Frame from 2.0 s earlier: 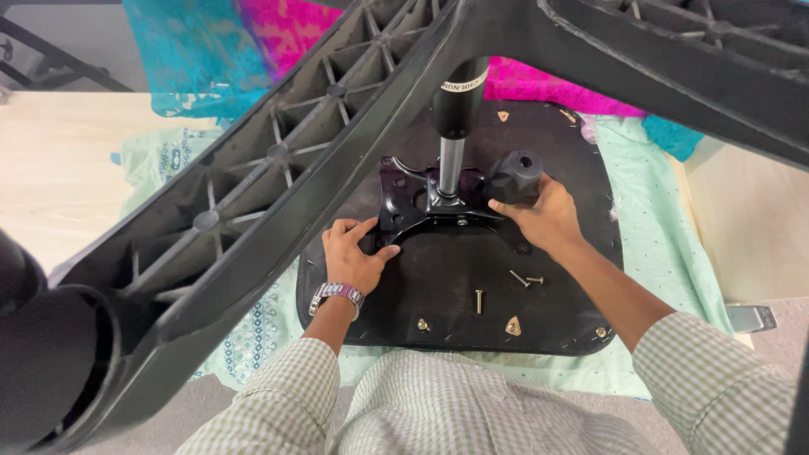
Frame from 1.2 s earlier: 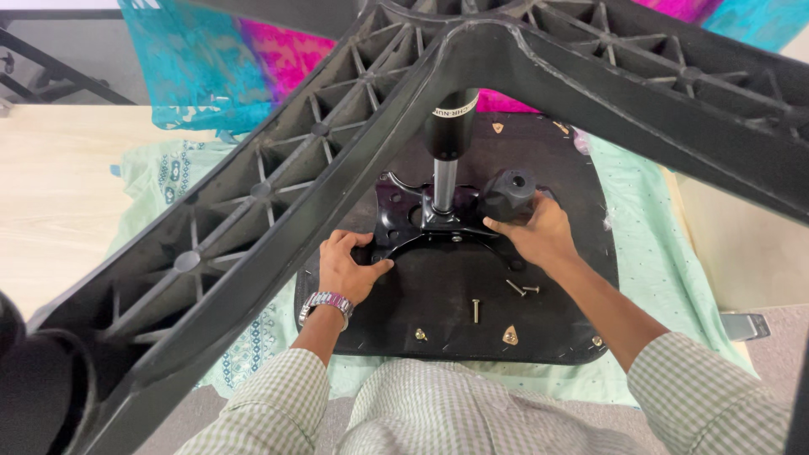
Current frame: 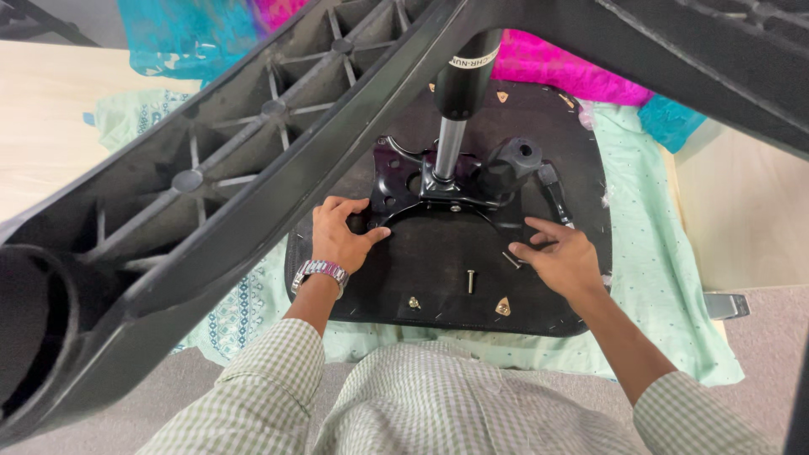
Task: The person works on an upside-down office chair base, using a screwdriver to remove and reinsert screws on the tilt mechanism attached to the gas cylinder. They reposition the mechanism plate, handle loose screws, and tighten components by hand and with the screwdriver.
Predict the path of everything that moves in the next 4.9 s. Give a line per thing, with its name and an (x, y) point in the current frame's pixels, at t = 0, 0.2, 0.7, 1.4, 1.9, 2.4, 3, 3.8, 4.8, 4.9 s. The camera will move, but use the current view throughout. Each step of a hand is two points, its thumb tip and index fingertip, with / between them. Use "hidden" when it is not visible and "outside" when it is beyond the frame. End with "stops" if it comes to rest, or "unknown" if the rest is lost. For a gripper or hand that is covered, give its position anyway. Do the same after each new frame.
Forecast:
right hand: (514, 250)/(529, 224) (499, 249)/(527, 219) (507, 241)/(528, 215) (508, 244)/(529, 219) (506, 242)/(526, 218) (507, 245)/(526, 220) (509, 244)/(526, 216) (508, 241)/(528, 217) (545, 223)/(539, 216) (552, 244)/(548, 231)

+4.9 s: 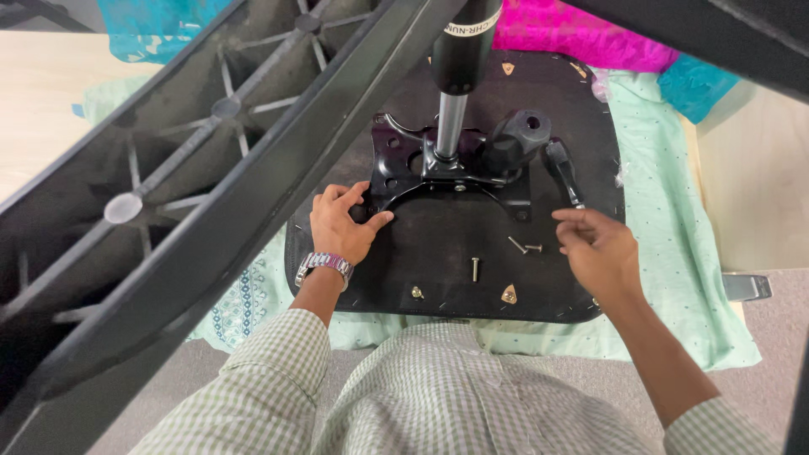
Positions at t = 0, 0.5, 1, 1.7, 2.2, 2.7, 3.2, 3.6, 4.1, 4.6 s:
silver screw: (533, 248) (542, 218) (530, 215) (517, 216) stops
right hand: (562, 228)/(557, 214) (546, 224)/(550, 214) (534, 217)/(538, 202) (518, 216)/(525, 214) (527, 227)/(524, 201) (516, 224)/(536, 205) (523, 215)/(526, 195) (520, 215)/(538, 213) (518, 213)/(533, 200) (518, 218)/(518, 206)

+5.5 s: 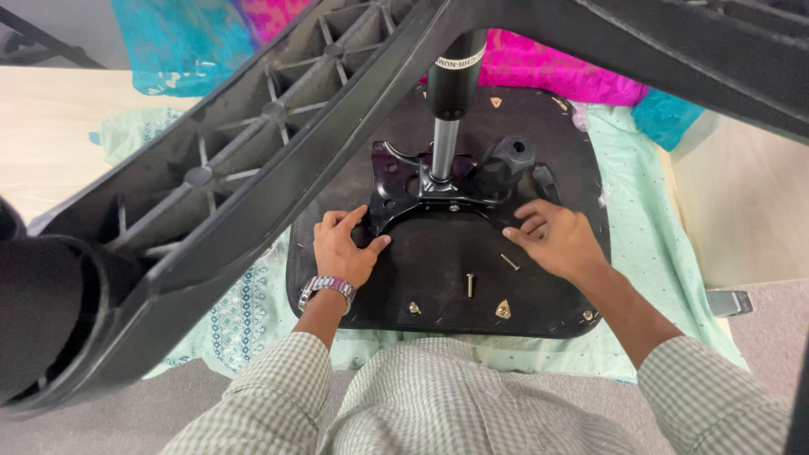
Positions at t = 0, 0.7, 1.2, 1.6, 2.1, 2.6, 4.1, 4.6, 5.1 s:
black-handled screwdriver: (549, 190) (549, 190) (549, 190) (549, 190) (549, 190) (605, 193) (606, 188) (589, 181) (586, 180)
left hand: (386, 242)/(364, 211) (386, 244)/(364, 212) (388, 244)/(366, 212) (387, 243)/(365, 211) (387, 245)/(365, 212) (395, 240)/(359, 210) (526, 241)/(527, 228) (524, 238)/(524, 228) (530, 242)/(525, 233)
right hand: (510, 234)/(522, 221) (514, 239)/(531, 244) (523, 222)/(534, 227) (523, 241)/(526, 232) (546, 197)/(570, 191) (606, 180)/(639, 175) (579, 210)/(610, 161) (572, 191)/(577, 149) (573, 183)/(571, 160)

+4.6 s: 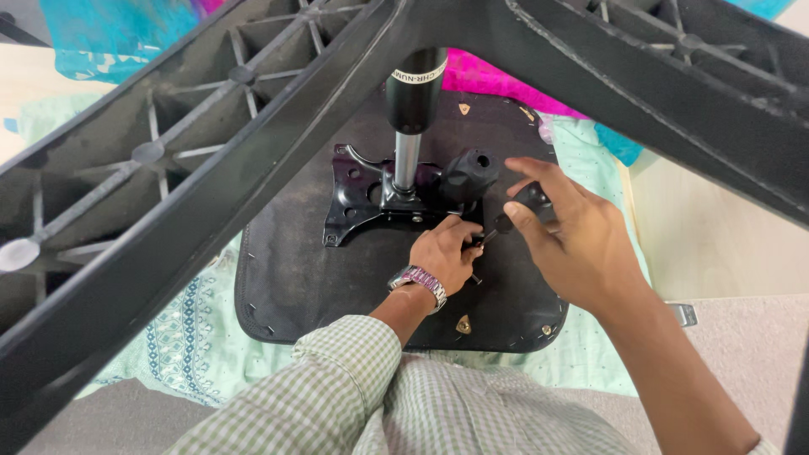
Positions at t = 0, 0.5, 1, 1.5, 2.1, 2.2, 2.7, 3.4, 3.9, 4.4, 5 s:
black-handled screwdriver: (513, 215) (513, 215) (512, 214) (516, 215) (513, 208) (516, 205) (517, 201) (517, 197) (510, 197) (512, 208) (509, 210)
right hand: (516, 209)/(520, 166) (517, 201)/(516, 177) (511, 197)/(514, 174) (513, 196)/(518, 178) (503, 194)/(514, 175) (518, 192)/(522, 170) (512, 196)/(512, 164) (508, 192)/(515, 166) (508, 204)/(507, 172) (504, 204)/(512, 190) (487, 208)/(493, 181)

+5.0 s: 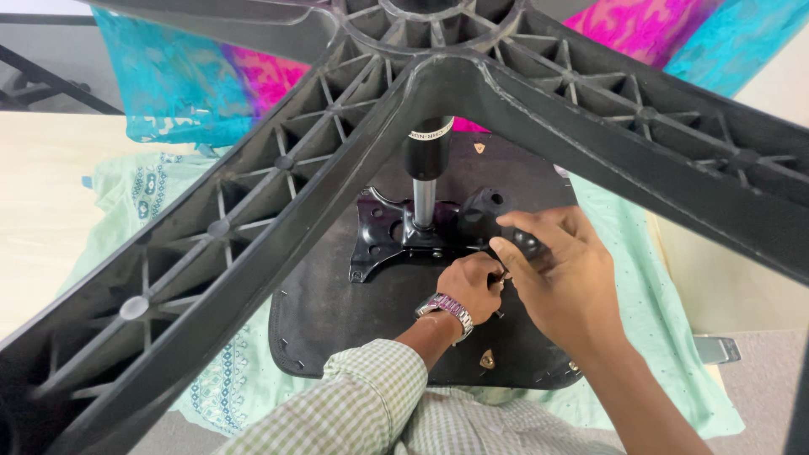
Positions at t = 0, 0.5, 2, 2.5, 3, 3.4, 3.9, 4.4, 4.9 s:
left hand: (500, 282)/(503, 276) (504, 284)/(509, 275) (498, 281)/(503, 276) (495, 282)/(506, 270) (498, 279)/(505, 273) (500, 279)/(508, 271) (538, 269)/(516, 229) (547, 270)/(524, 214) (551, 256)/(531, 212)
right hand: (500, 244)/(505, 218) (512, 236)/(521, 214) (523, 242)/(519, 212) (534, 240)/(524, 209) (520, 245)/(519, 207) (516, 239)/(514, 210) (503, 243)/(532, 231) (525, 239)/(546, 221) (532, 245)/(550, 224)

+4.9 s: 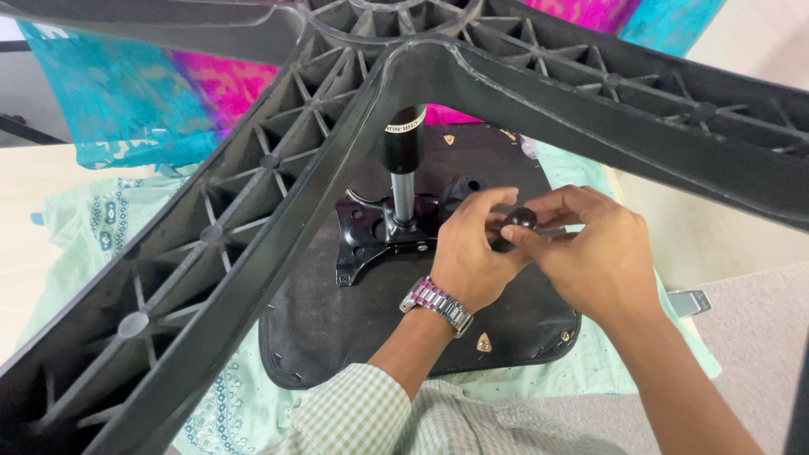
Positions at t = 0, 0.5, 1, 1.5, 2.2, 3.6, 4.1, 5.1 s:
left hand: (534, 243)/(511, 202) (540, 244)/(516, 199) (539, 255)/(528, 213) (531, 249)/(518, 219) (533, 257)/(511, 215) (529, 251)/(530, 213) (535, 238)/(518, 206) (527, 240)/(512, 207)
right hand: (515, 235)/(529, 212) (520, 226)/(529, 208) (533, 232)/(527, 214) (521, 244)/(517, 212) (512, 227)/(521, 216) (515, 239)/(514, 207) (530, 234)/(519, 199) (501, 217)/(533, 214)

